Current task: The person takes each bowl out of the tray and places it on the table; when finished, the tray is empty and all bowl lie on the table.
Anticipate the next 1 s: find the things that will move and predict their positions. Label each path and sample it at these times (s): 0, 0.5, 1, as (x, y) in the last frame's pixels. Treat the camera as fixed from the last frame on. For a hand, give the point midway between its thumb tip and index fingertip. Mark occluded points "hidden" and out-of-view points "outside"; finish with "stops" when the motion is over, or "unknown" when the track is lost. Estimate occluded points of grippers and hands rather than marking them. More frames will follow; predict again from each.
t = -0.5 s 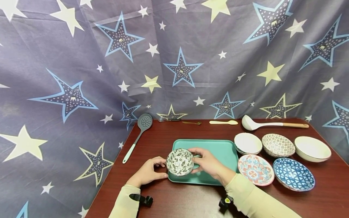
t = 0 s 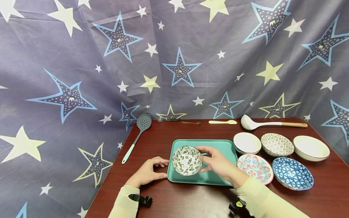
small bowl with green leaf pattern: (187, 160) (202, 155) hidden
right hand: (193, 152) (208, 147) unknown

